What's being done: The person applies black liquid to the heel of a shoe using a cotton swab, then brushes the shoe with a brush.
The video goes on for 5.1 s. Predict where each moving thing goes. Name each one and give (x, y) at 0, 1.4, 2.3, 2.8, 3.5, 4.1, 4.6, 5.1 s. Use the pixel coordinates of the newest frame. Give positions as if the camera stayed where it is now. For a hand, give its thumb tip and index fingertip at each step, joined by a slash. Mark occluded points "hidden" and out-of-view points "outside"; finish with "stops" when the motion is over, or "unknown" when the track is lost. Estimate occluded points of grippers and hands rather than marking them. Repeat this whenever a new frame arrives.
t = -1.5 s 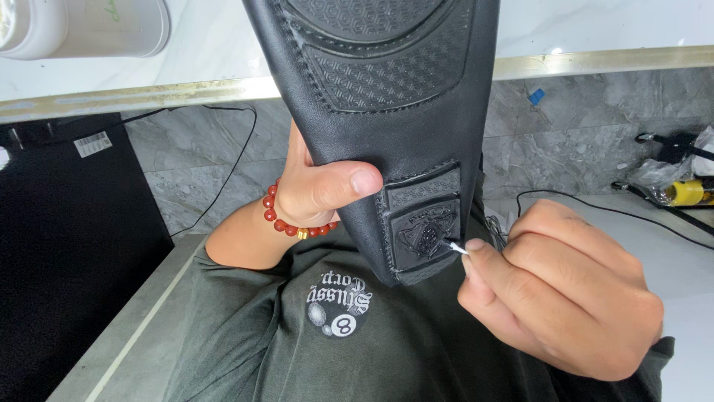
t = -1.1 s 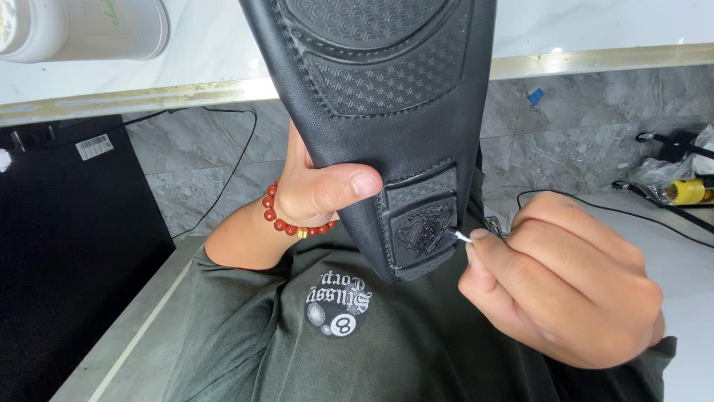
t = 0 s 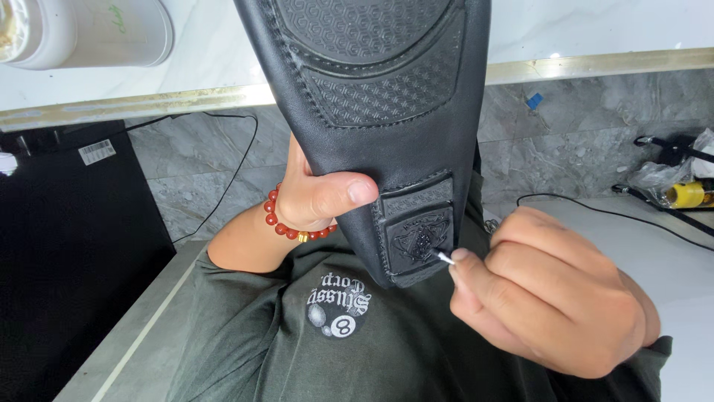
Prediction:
black leather shoe with red and green sole emblem: (379, 123) (395, 122) (403, 121) (406, 121) (400, 121) (391, 116) (364, 99) (339, 86)
white cotton swab with blackened tip: (448, 260) (433, 257) (428, 251) (434, 247) (433, 255) (432, 263) (482, 260) (488, 237)
left hand: (365, 189)/(376, 100) (384, 192)/(377, 85) (395, 195)/(372, 82) (403, 198)/(368, 82) (395, 192)/(375, 82) (383, 182)/(385, 85) (349, 166)/(373, 92) (351, 176)/(367, 102)
right hand: (464, 256)/(464, 248) (441, 259)/(449, 257) (444, 251)/(446, 243) (451, 246)/(451, 239) (439, 255)/(453, 257) (442, 260)/(450, 255) (473, 250)/(500, 243) (490, 229)/(507, 220)

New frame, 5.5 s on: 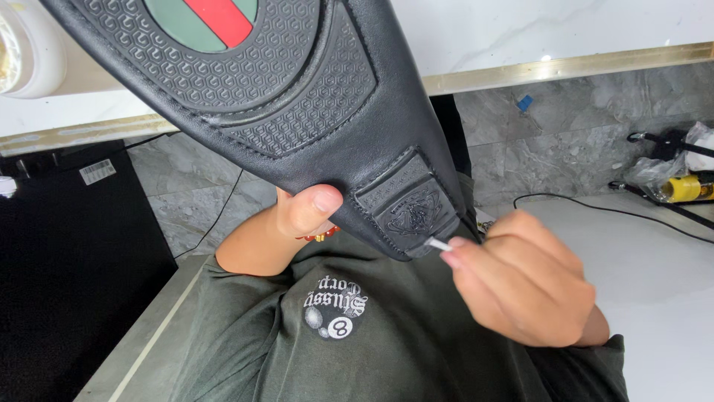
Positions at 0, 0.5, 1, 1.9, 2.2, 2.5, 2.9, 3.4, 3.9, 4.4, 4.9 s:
black leather shoe with red and green sole emblem: (290, 106) (281, 100) (313, 92) (361, 110) (365, 116) (365, 115) (353, 122) (312, 92) (297, 59) (264, 84) (232, 100)
white cotton swab with blackened tip: (444, 247) (457, 235) (451, 227) (388, 263) (398, 250) (409, 241) (414, 248) (417, 231) (436, 230) (487, 235) (451, 216)
left hand: (329, 198)/(347, 131) (328, 196)/(349, 127) (329, 175)/(350, 110) (345, 195)/(367, 109) (351, 203)/(371, 109) (350, 204)/(368, 107) (354, 215)/(359, 120) (350, 194)/(352, 124) (360, 186)/(353, 111) (358, 211)/(367, 168) (365, 226)/(364, 219)
right hand: (454, 245)/(466, 239) (467, 231)/(477, 231) (456, 224)/(464, 221) (402, 265)/(401, 260) (412, 249)/(409, 247) (417, 244)/(418, 242) (428, 240)/(431, 236) (425, 228)/(433, 228) (437, 227)/(448, 231) (481, 221)/(503, 224) (449, 209)/(470, 203)

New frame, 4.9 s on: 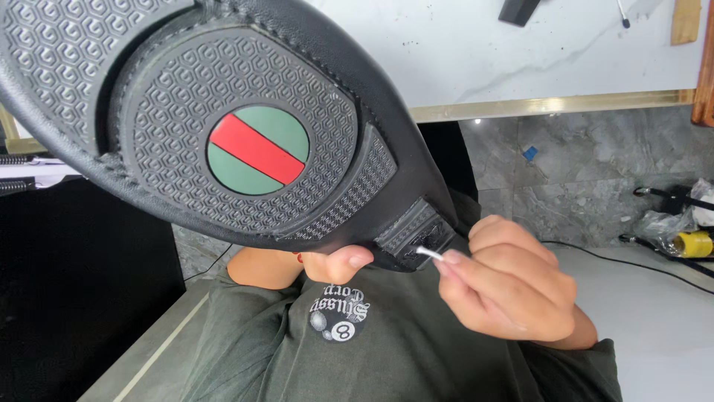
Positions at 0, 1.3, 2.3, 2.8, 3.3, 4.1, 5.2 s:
black leather shoe with red and green sole emblem: (251, 134) (259, 133) (341, 154) (339, 156) (347, 153) stops
white cotton swab with blackened tip: (437, 257) (426, 252) (391, 294) (401, 306) (405, 299) (418, 285) (419, 293)
left hand: (364, 255)/(363, 248) (368, 256)/(372, 241) (353, 228)/(326, 129) (330, 223)/(347, 142) (321, 215)/(359, 149) (315, 203)/(357, 154) (315, 204)/(357, 158)
right hand: (437, 250)/(453, 247) (432, 250)/(444, 248) (396, 294)/(406, 287) (403, 299)/(417, 296) (408, 293)/(421, 288) (418, 282)/(430, 269) (424, 285)/(434, 277)

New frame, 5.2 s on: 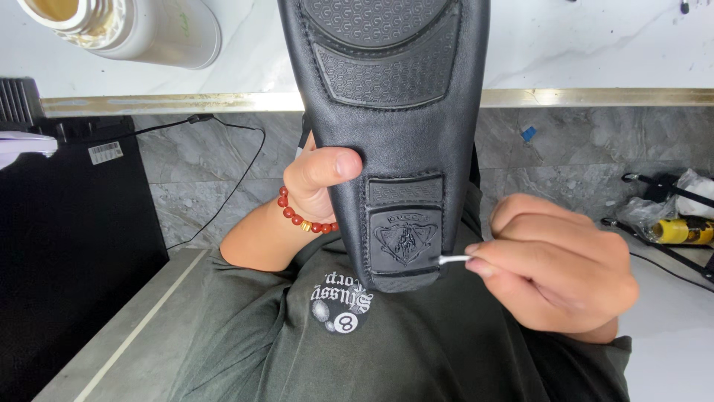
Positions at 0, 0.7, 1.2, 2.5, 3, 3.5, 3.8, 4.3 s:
black leather shoe with red and green sole emblem: (385, 106) (391, 113) (384, 110) (366, 62) (378, 58) (372, 58) (369, 95) (376, 109)
white cotton swab with blackened tip: (462, 258) (459, 231) (452, 258) hidden hidden hidden (639, 182) (479, 273)
left hand: (349, 161)/(396, 114) (351, 176)/(398, 124) (346, 171)/(395, 119) (364, 167)/(382, 90) (371, 169)/(393, 98) (362, 163)/(391, 90) (350, 157)/(394, 102) (353, 173)/(389, 113)
right hand: (465, 250)/(482, 240) (465, 224)/(479, 213) (455, 261)/(468, 247) unknown

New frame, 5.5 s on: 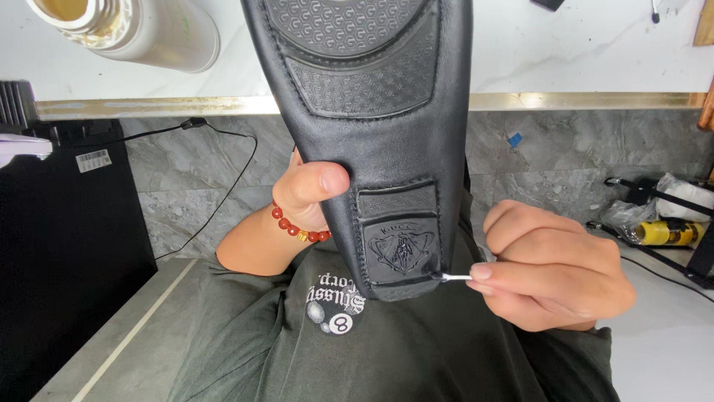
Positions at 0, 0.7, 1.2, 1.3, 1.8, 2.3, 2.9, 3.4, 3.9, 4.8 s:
black leather shoe with red and green sole emblem: (368, 115) (378, 122) (369, 117) (373, 117) (366, 115) (360, 109) (341, 104) (330, 104) (327, 110) (378, 121)
white cotton swab with blackened tip: (462, 277) (463, 248) (467, 261) (468, 260) (470, 256) (474, 260) (465, 262) (461, 257) (450, 253) (436, 243)
left hand: (341, 179)/(381, 129) (348, 185)/(390, 128) (343, 179)/(382, 128) (343, 177)/(382, 126) (343, 175)/(381, 122) (351, 185)/(376, 115) (352, 192)/(376, 116) (353, 197)/(372, 123) (357, 203)/(371, 134) (374, 194)/(388, 117)
right hand: (469, 274)/(484, 262) (467, 248)/(482, 237) (467, 256)/(483, 249) (469, 251)/(486, 246) (467, 252)/(488, 246) (467, 256)/(488, 257) (466, 256)/(489, 258) (461, 250)/(478, 250) (456, 243)/(473, 247) (436, 242)/(453, 240)

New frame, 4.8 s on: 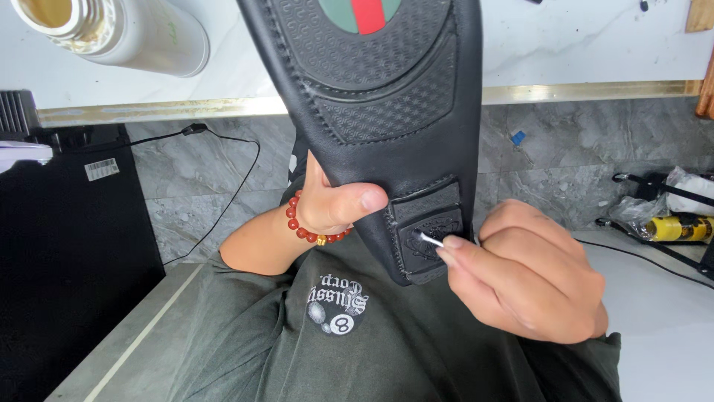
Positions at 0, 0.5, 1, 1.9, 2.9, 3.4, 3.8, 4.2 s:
black leather shoe with red and green sole emblem: (377, 121) (391, 119) (394, 120) (385, 134) stops
white cotton swab with blackened tip: (437, 242) (422, 258) (423, 278) (457, 264) (450, 245) (431, 261) (432, 257) (442, 242)
left hand: (375, 194)/(388, 116) (380, 195)/(392, 104) (379, 185)/(393, 99) (378, 213)/(388, 123) (392, 212)/(387, 116) (384, 209)/(387, 121) (381, 208)/(386, 123) (378, 204)/(388, 120)
right hand: (438, 241)/(454, 240) (429, 255)/(441, 248) (430, 272)/(441, 259) (460, 256)/(480, 251) (456, 241)/(467, 233) (445, 252)/(453, 246) (451, 248)/(456, 240) (454, 244)/(463, 236)

